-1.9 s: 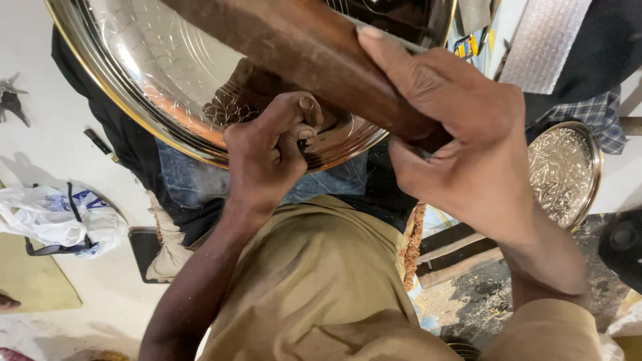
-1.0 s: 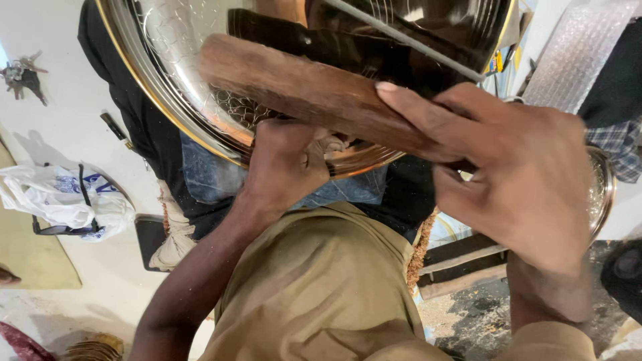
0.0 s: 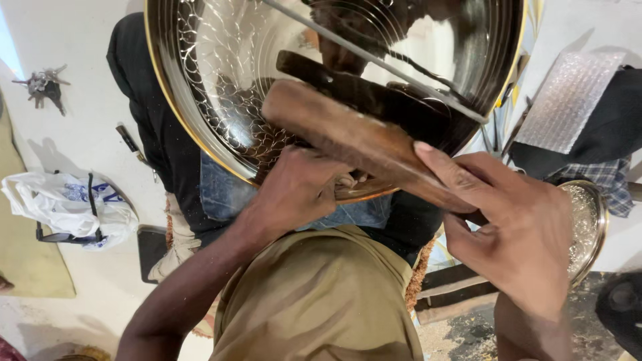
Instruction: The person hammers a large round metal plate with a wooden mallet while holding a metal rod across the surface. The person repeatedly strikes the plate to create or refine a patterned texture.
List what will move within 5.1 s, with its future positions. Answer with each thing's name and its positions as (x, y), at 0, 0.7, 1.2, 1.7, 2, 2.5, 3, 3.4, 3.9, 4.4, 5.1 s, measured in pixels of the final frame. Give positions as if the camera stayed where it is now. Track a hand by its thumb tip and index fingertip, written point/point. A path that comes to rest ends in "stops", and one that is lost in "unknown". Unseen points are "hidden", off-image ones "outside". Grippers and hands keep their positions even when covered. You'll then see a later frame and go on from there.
long wooden mallet: (369, 148) (515, 173) (499, 197) (494, 165) (502, 228) (487, 198) (515, 223) (519, 157) (391, 117) (493, 141) (518, 195)
small metal chisel: (351, 176) (386, 125) (412, 160) (396, 186) (401, 182) (388, 186) (393, 170) (390, 142) (345, 142) (401, 138) (406, 168)
left hand: (332, 182)/(367, 159) (349, 135)/(398, 122) (380, 137)/(433, 157) (398, 173)/(423, 195) (405, 185)/(401, 182) (397, 203)/(378, 178) (380, 155)/(404, 169) (354, 136)/(399, 135) (336, 131)/(371, 117) (364, 142)/(413, 128) (372, 141)/(430, 153)
right hand: (451, 204)/(440, 149) (408, 227)/(431, 195) (392, 241)/(414, 229) (399, 225)/(423, 220) (394, 219)/(414, 220) (386, 220)/(407, 223) (402, 216)/(432, 217) (434, 206)/(450, 188) (475, 205)/(484, 166) (404, 214)/(425, 205) (414, 212)/(432, 210)

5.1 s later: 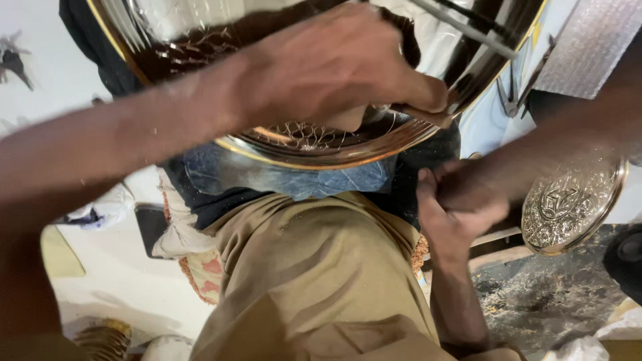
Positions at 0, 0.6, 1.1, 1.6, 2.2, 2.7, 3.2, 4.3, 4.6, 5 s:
long wooden mallet: (552, 140) (464, 137) (535, 188) (452, 68) (393, 45) (488, 65) (449, 71) (513, 179) (474, 137) (543, 73)
small metal chisel: (421, 114) (398, 134) (403, 126) (398, 91) (349, 87) (386, 82) (401, 97) (393, 137) (391, 122) (370, 102)
left hand: (380, 83)/(452, 93) (393, 106)/(424, 127) (364, 92)/(425, 110) (356, 73)/(408, 63) (319, 103)/(357, 63) (348, 86)/(393, 59) (364, 80)/(432, 68) (363, 103)/(399, 114) (380, 103)/(420, 107) (362, 92)/(391, 73)
right hand: (427, 168)/(448, 164) (407, 165)/(407, 184) (409, 174)/(415, 180) (448, 168)/(466, 155) (481, 143)/(493, 104) (411, 165)/(432, 150) (460, 166)/(482, 147) (411, 172)/(425, 176) (421, 160)/(437, 158) (437, 159)/(449, 151)

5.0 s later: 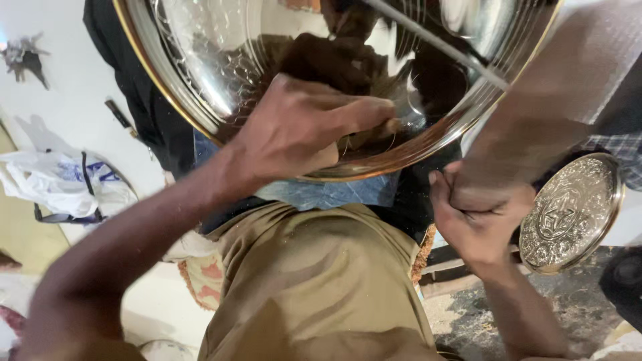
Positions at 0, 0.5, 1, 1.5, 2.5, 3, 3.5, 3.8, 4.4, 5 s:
long wooden mallet: (547, 105) (380, 109) (482, 80) (466, 96) (535, 190) (378, 101) (474, 86) (498, 82) (410, 84) (444, 150)
small metal chisel: (381, 125) (371, 116) (362, 108) (387, 122) (398, 154) (382, 134) (366, 113) (368, 115) (369, 132) (383, 150)
left hand: (374, 115)/(403, 99) (323, 126)/(357, 100) (327, 118)/(371, 81) (363, 112)/(411, 94) (371, 126)/(380, 123) (318, 123)/(369, 112) (322, 122)/(367, 92) (324, 126)/(371, 95) (336, 133)/(377, 116) (373, 144)/(399, 134)
right hand: (442, 181)/(454, 173) (482, 187)/(501, 143) (439, 170)/(462, 159) (456, 178)/(482, 155) (422, 190)/(433, 194) (443, 203)/(454, 158) (440, 180)/(460, 162) (428, 170)/(455, 164) (447, 184)/(468, 152) (427, 206)/(444, 195)

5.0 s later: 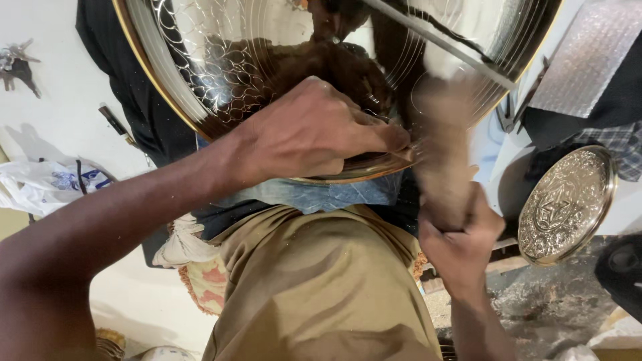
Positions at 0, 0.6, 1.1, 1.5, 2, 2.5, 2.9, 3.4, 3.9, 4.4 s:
long wooden mallet: (444, 150) (427, 186) (506, 171) (484, 111) (384, 114) (373, 74) (391, 60) (399, 80) (498, 144) (417, 208)
small metal chisel: (391, 154) (374, 171) (370, 113) (378, 137) (346, 141) (361, 125) (366, 126) (371, 135) (386, 154) (372, 181)
left hand: (382, 149)/(406, 139) (366, 165)/(398, 171) (369, 129)/(397, 97) (339, 144)/(380, 122) (328, 145)/(358, 122) (338, 133)/(361, 114) (335, 146)/(363, 122) (340, 146)/(379, 121) (372, 155)/(392, 149) (357, 167)/(381, 178)
right hand: (430, 205)/(446, 194) (402, 212)/(422, 203) (405, 192)/(412, 204) (421, 184)/(440, 174) (482, 184)/(492, 162) (463, 167)/(470, 135) (476, 163)/(512, 129) (474, 183)/(489, 156) (439, 194)/(454, 191) (416, 228)/(434, 216)

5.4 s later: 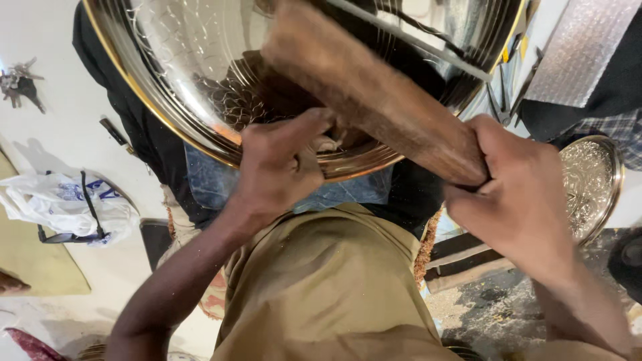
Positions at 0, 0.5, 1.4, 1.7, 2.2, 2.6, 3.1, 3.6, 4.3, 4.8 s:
long wooden mallet: (373, 95) (427, 79) (400, 147) (548, 278) (424, 244) (493, 196) (463, 155) (398, 148) (384, 63) (252, 60)
small metal chisel: (329, 130) (350, 133) (357, 154) (359, 177) (344, 195) (345, 148) (352, 153) (350, 155) (318, 135) (297, 140)
left hand: (308, 143)/(337, 111) (311, 159)/(347, 117) (354, 158)/(388, 152) (345, 164)/(369, 166) (331, 173)/(361, 196) (316, 151)/(367, 143) (332, 165)/(365, 144) (321, 164)/(365, 143) (296, 157)/(320, 128) (297, 160)/(304, 146)
right hand: (451, 185)/(464, 158) (419, 156)/(439, 139) (417, 219)/(433, 199) (415, 221)/(432, 218) (403, 207)/(402, 213) (395, 197)/(407, 202) (394, 200)/(409, 194) (420, 216)/(433, 198) (458, 173)/(467, 158) (431, 155)/(442, 120)

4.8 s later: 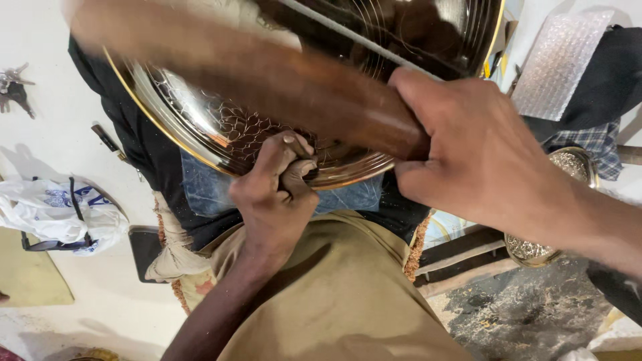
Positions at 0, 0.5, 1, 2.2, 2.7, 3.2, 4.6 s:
long wooden mallet: (251, 72) (285, 73) (413, 143) (449, 226) (380, 154) (341, 110) (427, 91)
small metal chisel: (292, 148) (319, 145) (354, 165) (348, 187) (324, 154) (321, 153) (331, 106)
left hand: (291, 167)/(298, 154) (300, 170)/(320, 134) (327, 175)/(356, 153) (329, 171)/(368, 181) (298, 180)/(324, 146) (299, 179)/(324, 139) (297, 122)/(335, 88)
right hand: (419, 164)/(428, 132) (410, 168)/(405, 135) (418, 203)/(427, 197) (402, 220)/(407, 225) (417, 221)/(426, 203) (420, 191)/(425, 156) (367, 199)/(384, 183)

